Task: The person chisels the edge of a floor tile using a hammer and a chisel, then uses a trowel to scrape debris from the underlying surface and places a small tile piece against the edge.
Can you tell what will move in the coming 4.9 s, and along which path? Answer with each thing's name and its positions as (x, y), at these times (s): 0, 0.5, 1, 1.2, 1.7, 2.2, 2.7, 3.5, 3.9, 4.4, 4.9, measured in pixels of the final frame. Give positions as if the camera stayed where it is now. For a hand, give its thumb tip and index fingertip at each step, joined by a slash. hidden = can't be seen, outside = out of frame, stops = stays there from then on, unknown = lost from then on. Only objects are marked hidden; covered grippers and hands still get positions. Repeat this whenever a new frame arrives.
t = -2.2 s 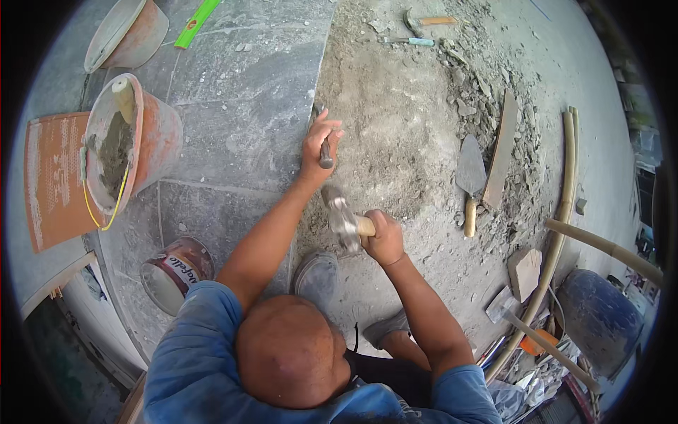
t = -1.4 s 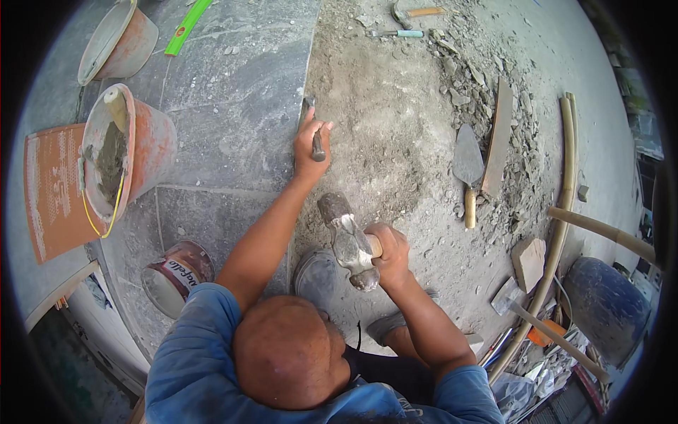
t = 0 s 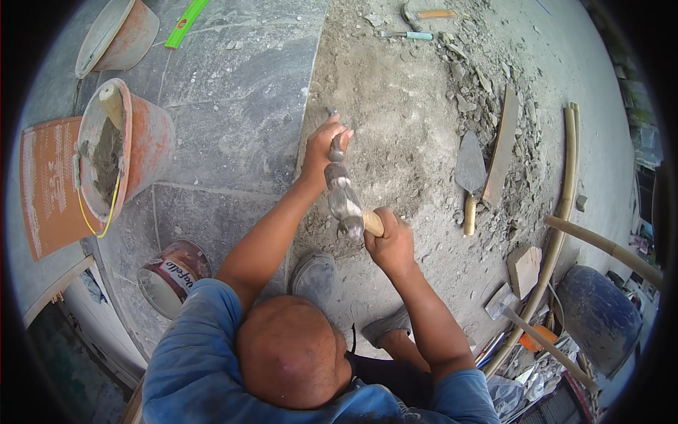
ball-peen hammer with wooden handle: (358, 214) (356, 208) (363, 280) (357, 195) (378, 242) (360, 286) (341, 209) (349, 257) (337, 278) (334, 246) (332, 225)
steel chisel: (335, 136) (328, 136) (330, 138) (335, 128) (330, 152) (314, 157) (313, 141) (313, 159) (309, 159) (310, 155) (304, 158)
left hand: (350, 132)/(344, 135) (343, 141)/(338, 140) (344, 137)/(339, 136) (348, 133)/(343, 132) (345, 151)/(340, 150) (329, 152)/(323, 152) (328, 150)/(323, 146) (329, 158)/(324, 158) (324, 159)/(321, 157) stops
right hand: (358, 227)/(370, 224) (363, 223)/(371, 221) (355, 240)/(368, 240) (365, 220)/(372, 220) (371, 255)/(379, 245) (348, 260)/(362, 258) (349, 230)/(358, 229) (347, 253)/(360, 252) (339, 257)/(349, 254) (344, 248)/(353, 244) (342, 241)/(350, 238)

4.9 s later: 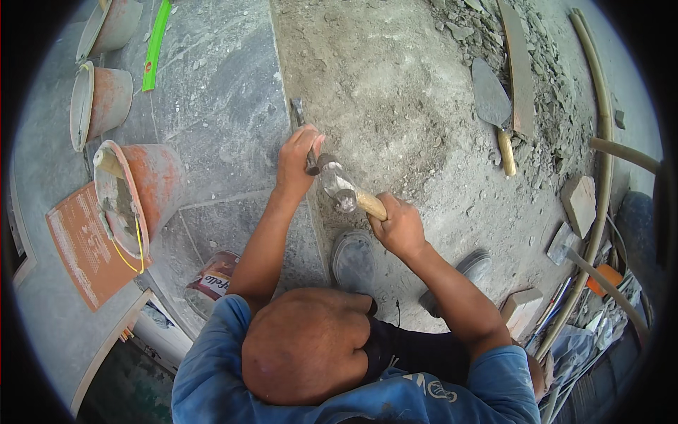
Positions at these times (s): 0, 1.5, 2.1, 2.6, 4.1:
ball-peen hammer with wooden handle: (356, 196) (353, 187) (372, 223) (343, 173) (380, 222)
steel chisel: (305, 136) (309, 126) (317, 124) (298, 121) (310, 155)
left hand: (323, 133)/(319, 132) (317, 138)/(320, 135) (317, 140)/(324, 137) (307, 135)/(313, 126) (328, 166)/(328, 158)
right hand: (370, 210)/(378, 205) (375, 201)/(381, 194) (390, 213)/(395, 208) (371, 189)/(379, 184) (390, 228)/(396, 219)

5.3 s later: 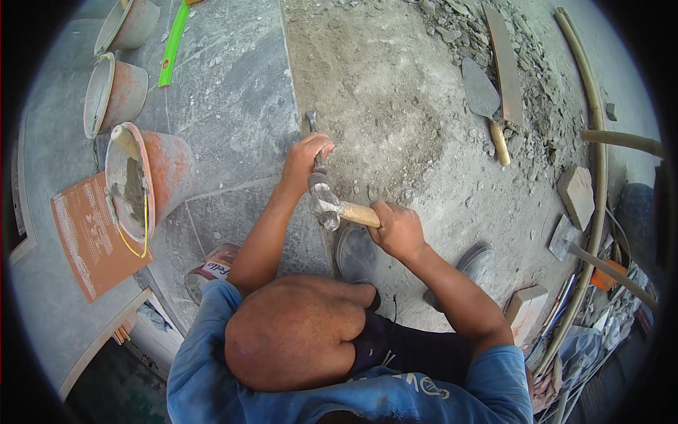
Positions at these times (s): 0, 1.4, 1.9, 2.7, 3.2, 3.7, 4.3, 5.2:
ball-peen hammer with wooden handle: (345, 210) (363, 241) (400, 212) (378, 182) (398, 194) (384, 170) (394, 212) (420, 220)
steel chisel: (316, 141) (327, 142) (331, 143) (338, 128) (337, 118) (340, 119) (333, 124) (319, 157)
left hand: (331, 148)/(331, 144) (342, 147)/(341, 145) (344, 154)/(347, 147) (358, 135)/(355, 132) (351, 127)/(350, 124) (357, 123)/(349, 123) (342, 136)/(343, 132) (334, 163)/(333, 157)
right hand: (369, 217)/(375, 212) (380, 222)/(387, 216) (410, 220)/(416, 214) (392, 198)/(399, 195) (404, 209)/(412, 206) (394, 191)/(401, 188) (389, 204)/(397, 202) (407, 224)/(417, 216)

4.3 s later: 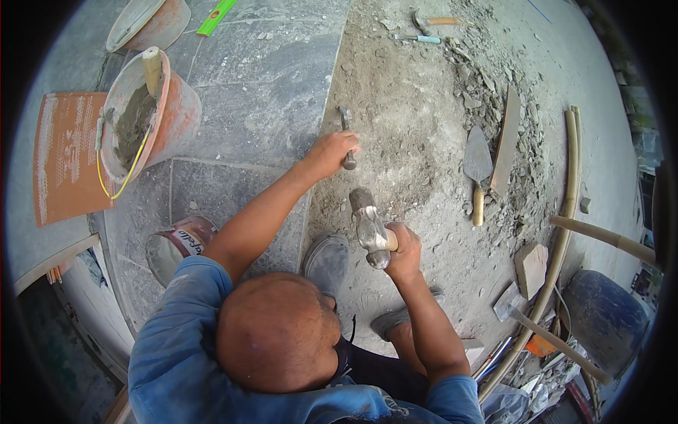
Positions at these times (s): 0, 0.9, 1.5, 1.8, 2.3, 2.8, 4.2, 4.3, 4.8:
ball-peen hammer with wooden handle: (379, 234) (409, 247) (378, 276) (357, 285) (344, 229) (330, 268) (334, 290) (333, 297) (347, 254)
steel chisel: (347, 139) (327, 163) (327, 169) (327, 166) (321, 169) (328, 169) stops
left hand: (351, 152)/(353, 149) (339, 174)/(340, 168) (330, 184)/(337, 176) (336, 178)/(336, 173) (319, 192)/(325, 189) (348, 187)/(341, 184) (349, 175)/(329, 175) stops
right hand: (377, 227)/(385, 226) (396, 247)/(407, 242) (371, 258)/(387, 255) (360, 256)/(373, 258) (361, 250)/(368, 246) (351, 263)/(365, 262) (357, 263)/(371, 265) (356, 264)/(372, 265) (363, 244)/(372, 240)

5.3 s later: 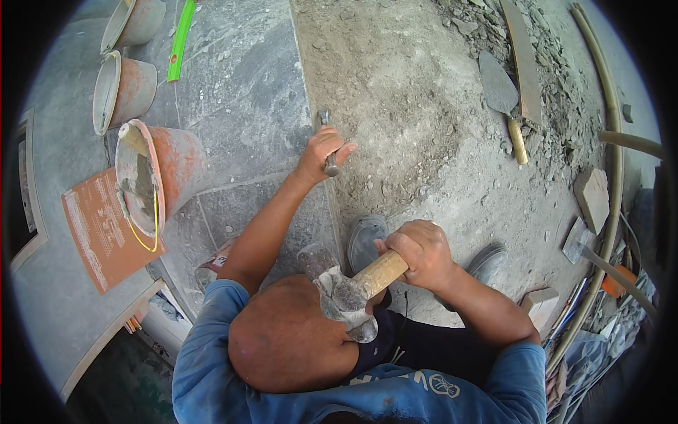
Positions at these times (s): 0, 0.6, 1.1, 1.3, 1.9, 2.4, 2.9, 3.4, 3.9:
ball-peen hammer with wooden handle: (362, 284) (362, 250) (346, 273) (345, 290) (358, 222) (372, 280) (381, 309) (400, 202) (509, 216)
steel chisel: (328, 144) (337, 155) (334, 155) (335, 161) (340, 155) (339, 155) (342, 156) (335, 144) (390, 195)
left hand: (356, 150)/(337, 156) (371, 158)/(350, 166) (372, 157)/(352, 164) (374, 164)/(355, 171) (376, 168)/(360, 173) (368, 158)/(351, 166) (367, 157)/(347, 165) (367, 149)/(349, 152) (411, 223)/(387, 210)
right hand: (380, 242)/(392, 238) (408, 237)/(414, 230) (403, 235)/(414, 235) (402, 253)/(415, 250) (411, 214)/(419, 212) (402, 232)/(411, 229) (398, 236)/(403, 231) (419, 197)/(429, 192) (498, 215)/(502, 209)

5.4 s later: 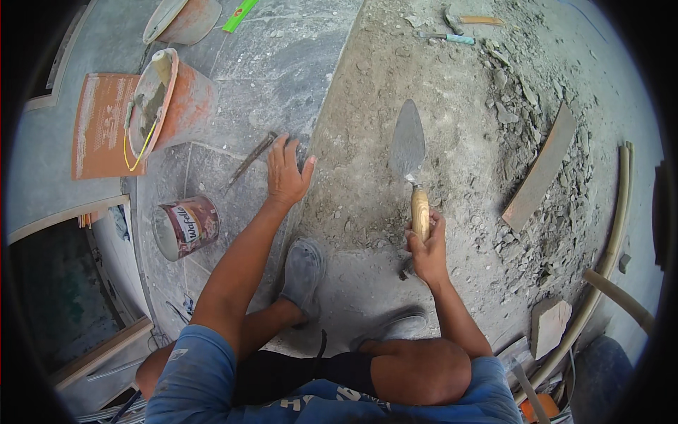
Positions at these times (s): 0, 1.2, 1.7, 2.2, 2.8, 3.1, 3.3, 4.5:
pointed trowel with wooden handle: (411, 163) (390, 65) (379, 36) (387, 66) (421, 95) (372, 102) (397, 110) (404, 92)
right hand: (410, 232)/(425, 215) (390, 95)/(399, 89) (382, 62)/(391, 59) (392, 97)/(401, 93) (404, 127)/(414, 121) (381, 136)/(393, 122) (401, 158)/(413, 147) (446, 88)/(447, 72)

